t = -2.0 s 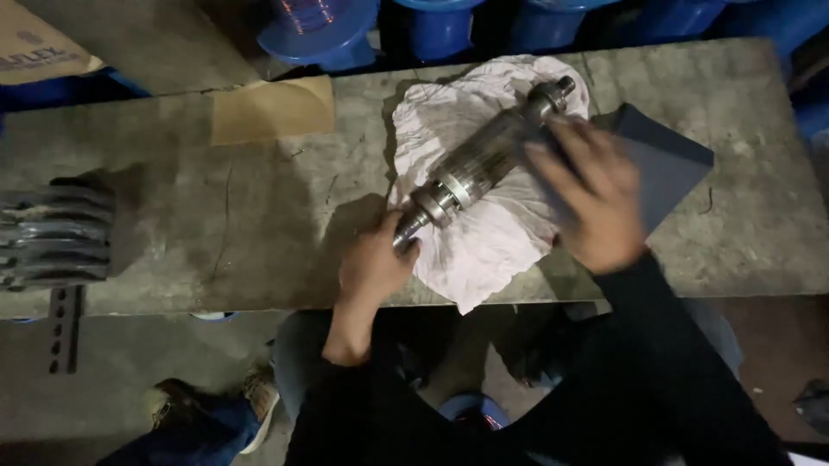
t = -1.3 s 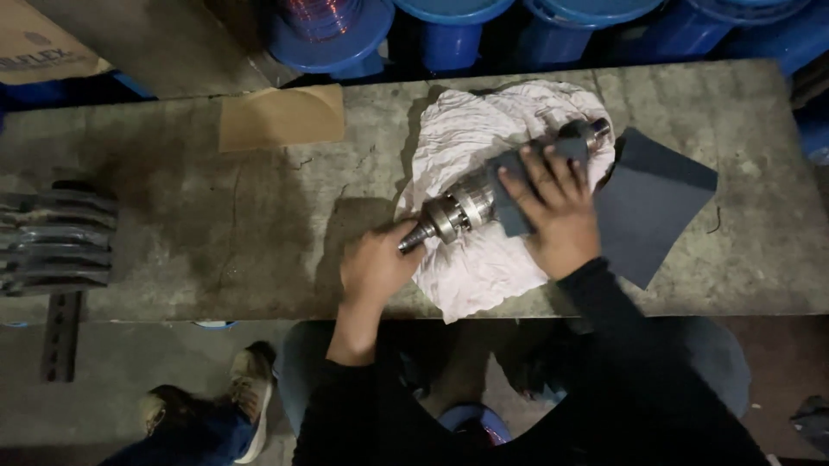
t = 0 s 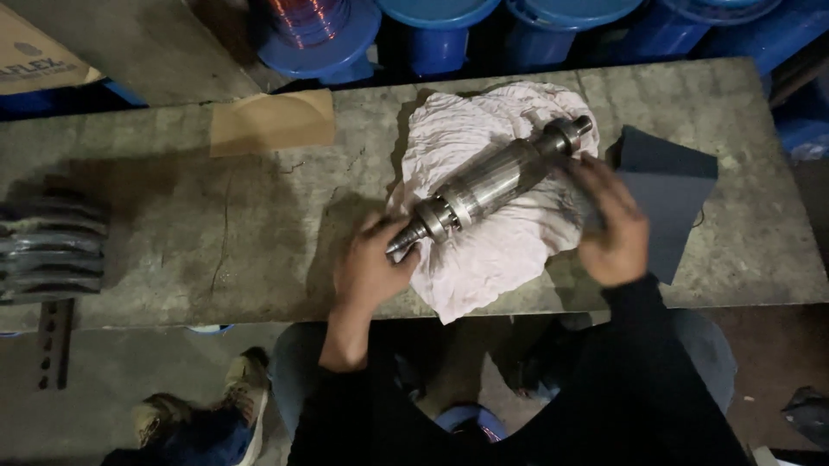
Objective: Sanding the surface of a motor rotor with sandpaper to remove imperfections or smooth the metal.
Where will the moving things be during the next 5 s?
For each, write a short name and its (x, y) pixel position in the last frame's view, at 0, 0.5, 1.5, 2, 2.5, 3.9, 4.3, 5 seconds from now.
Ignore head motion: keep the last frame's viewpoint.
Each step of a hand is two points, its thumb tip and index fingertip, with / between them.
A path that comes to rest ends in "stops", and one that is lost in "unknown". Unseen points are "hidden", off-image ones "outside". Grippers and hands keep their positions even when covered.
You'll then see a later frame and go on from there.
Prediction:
gray sandpaper piece with tan backing: (576, 194) (550, 266) (533, 269) (517, 263) (523, 310) (518, 308) (508, 308) (520, 302)
left hand: (418, 247)/(409, 218) (512, 288)/(493, 237) (532, 314)/(489, 231) (466, 293)/(451, 289) (482, 298)/(488, 284) (481, 286)/(491, 251) (481, 267)/(472, 238) (481, 282)/(479, 260)
right hand: (578, 229)/(567, 169) (561, 292)/(548, 264) (564, 287)/(553, 241) (587, 253)/(592, 226) (526, 276)/(552, 222) (565, 255)/(544, 273) (538, 267)/(537, 231) (553, 262)/(559, 233)

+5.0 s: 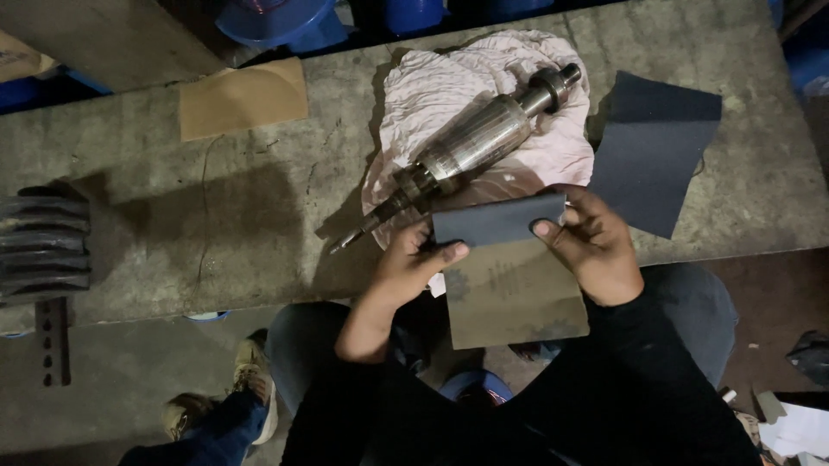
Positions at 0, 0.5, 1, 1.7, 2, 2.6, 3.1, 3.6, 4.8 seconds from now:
gray sandpaper piece with tan backing: (509, 269) (504, 267) (509, 249) (512, 262) (516, 279) (519, 274) (501, 271) (482, 240) (445, 248)
left hand: (466, 252)/(464, 229) (458, 234)/(465, 227) (442, 246)/(480, 227) (485, 280)/(476, 267) (513, 288)/(511, 255) (523, 276)/(510, 272) (498, 254)/(459, 280) (475, 220)/(452, 257) (428, 218)/(463, 194)
right hand: (542, 226)/(548, 195) (545, 220)/(531, 212) (536, 227)/(536, 187) (526, 233)/(546, 216) (528, 251)/(539, 234) (521, 239)/(534, 233) (498, 238)/(512, 194) (488, 270)/(493, 235) (480, 262)/(480, 276)

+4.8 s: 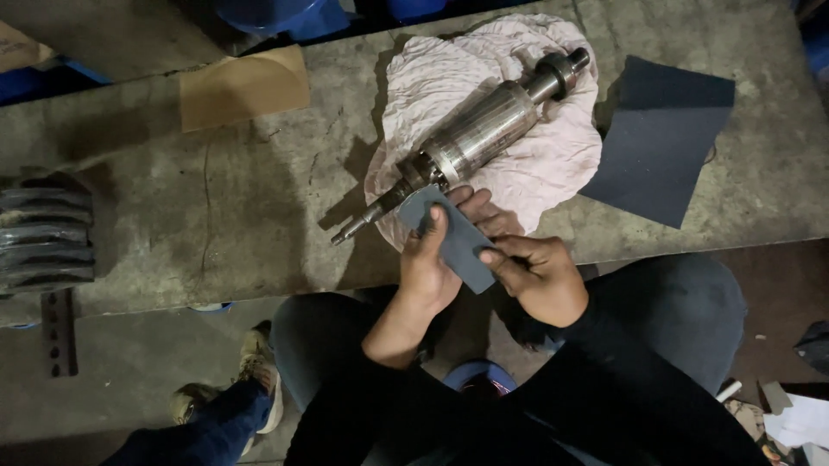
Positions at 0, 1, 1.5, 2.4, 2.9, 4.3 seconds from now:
gray sandpaper piece with tan backing: (451, 238) (498, 226) (508, 261) (539, 216) (466, 174) (494, 148)
left hand: (433, 208)/(469, 184) (473, 203)/(468, 212) (507, 251)/(496, 269) (504, 249)/(506, 230) (414, 211)/(394, 173) (402, 210)/(402, 190)
right hand: (486, 253)/(486, 267) (526, 208)/(522, 234) (512, 232)/(559, 265) (518, 211)/(520, 182) (493, 199)/(461, 150) (507, 173)/(497, 141)

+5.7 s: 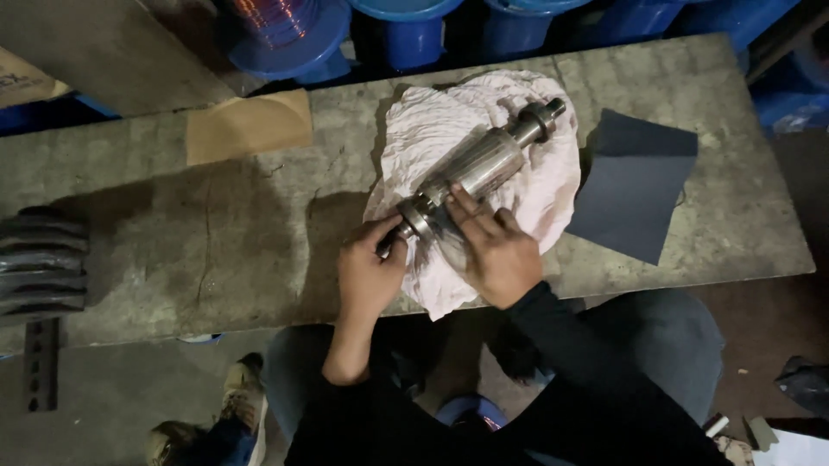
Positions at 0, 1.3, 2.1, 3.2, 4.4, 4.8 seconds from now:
gray sandpaper piece with tan backing: (453, 217) (448, 222) (455, 221) (476, 193) (498, 168) (492, 176)
right hand: (467, 237)/(447, 203) (464, 241)/(449, 196) (457, 239)/(456, 206) (475, 213)/(476, 175) (504, 188)/(502, 155) (492, 200)/(496, 159)

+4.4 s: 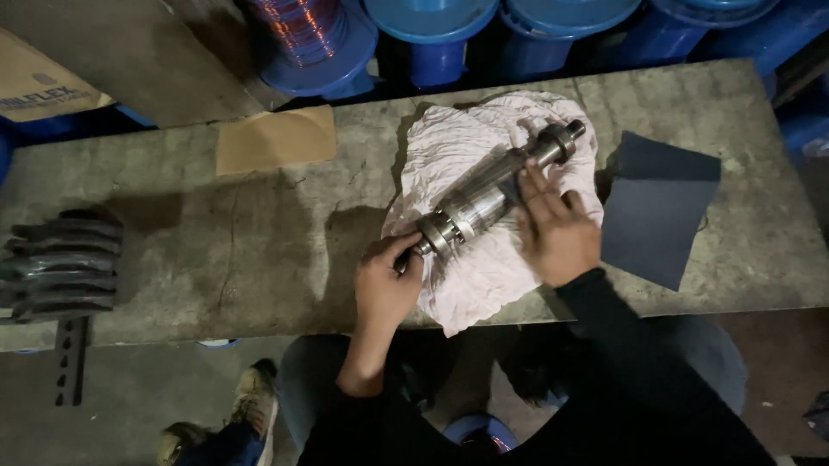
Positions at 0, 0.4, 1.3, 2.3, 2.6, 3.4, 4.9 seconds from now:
right hand: (521, 208)/(520, 176) (509, 220)/(514, 180) (530, 203)/(531, 168) (520, 202)/(524, 166) (527, 210)/(529, 174) (529, 203)/(528, 183) (527, 201)/(529, 163)

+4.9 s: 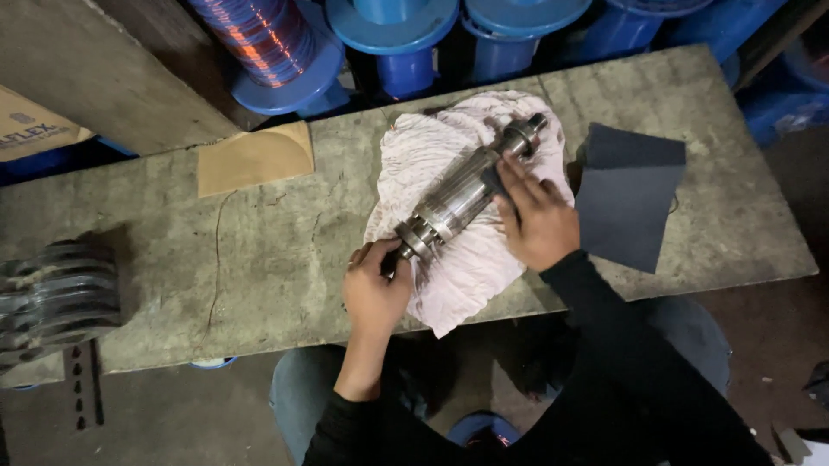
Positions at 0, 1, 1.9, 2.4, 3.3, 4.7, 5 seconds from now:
gray sandpaper piece with tan backing: (496, 181) (439, 242) (463, 221) (438, 246) (440, 243) (480, 195) (469, 207)
right hand: (498, 198)/(496, 162) (443, 263)/(436, 227) (472, 241)/(467, 207) (441, 263)/(429, 238) (454, 261)/(441, 239) (490, 212)/(481, 191) (478, 222)/(466, 199)

